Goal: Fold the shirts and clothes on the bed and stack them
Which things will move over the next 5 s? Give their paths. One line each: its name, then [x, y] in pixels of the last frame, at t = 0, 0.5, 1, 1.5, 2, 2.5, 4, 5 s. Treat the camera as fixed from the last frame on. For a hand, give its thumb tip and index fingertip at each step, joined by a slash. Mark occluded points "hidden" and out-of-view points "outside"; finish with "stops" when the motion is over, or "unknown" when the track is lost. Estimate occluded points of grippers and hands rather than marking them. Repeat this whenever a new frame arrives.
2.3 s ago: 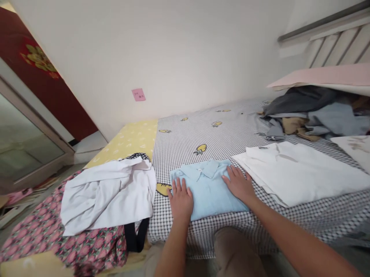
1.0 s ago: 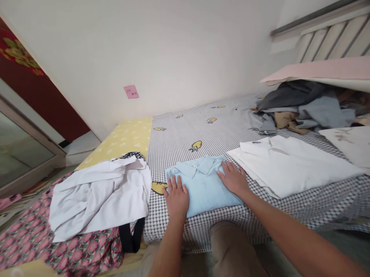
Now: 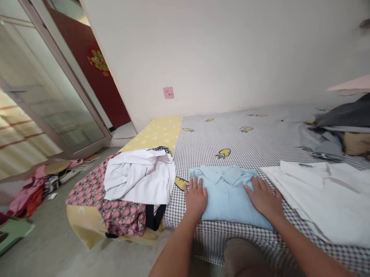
left hand: [204, 188]/[202, 179] [200, 176]/[202, 174] [218, 189]/[216, 180] [215, 188]/[214, 178] stops

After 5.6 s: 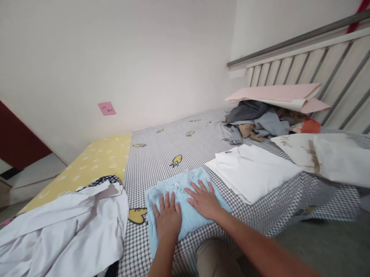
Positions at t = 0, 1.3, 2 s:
left hand: [176, 205]/[172, 194] [147, 219]/[154, 211] [154, 207]/[146, 210]
right hand: [188, 199]/[185, 189] [195, 199]/[189, 189] [210, 187]/[212, 184]

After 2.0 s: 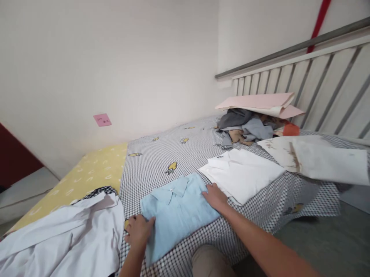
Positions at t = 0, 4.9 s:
light blue collared shirt: [179, 213] [241, 179]
left hand: [150, 216]/[143, 219] [158, 224]/[155, 213]
right hand: [205, 191]/[206, 188] [205, 188]/[198, 176]

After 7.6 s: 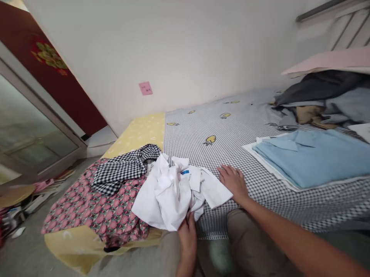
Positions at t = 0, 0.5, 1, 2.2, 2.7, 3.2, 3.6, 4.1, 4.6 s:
crumpled white shirt with blue label: [175, 191] [174, 191] [173, 191] [178, 192] [179, 193] [180, 194] [187, 203] [190, 199] hidden
right hand: [221, 175]/[217, 168] [222, 175]/[218, 169] [221, 173]/[218, 171] [251, 182]/[258, 183] [248, 195]/[246, 186] [217, 208]/[215, 206] [234, 247]/[222, 236] [229, 228]/[223, 218] [213, 230]/[211, 235]

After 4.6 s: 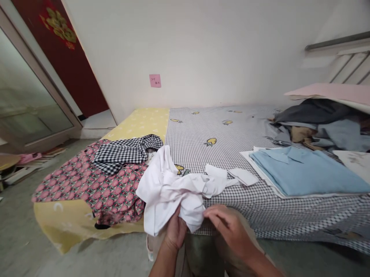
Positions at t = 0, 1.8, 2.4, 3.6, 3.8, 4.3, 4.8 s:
right hand: [208, 216]/[204, 221] [211, 171]/[214, 178] [212, 173]/[214, 177] [214, 175]/[216, 178] [215, 175]/[216, 178] [215, 178]/[215, 179] [223, 166]/[224, 171]

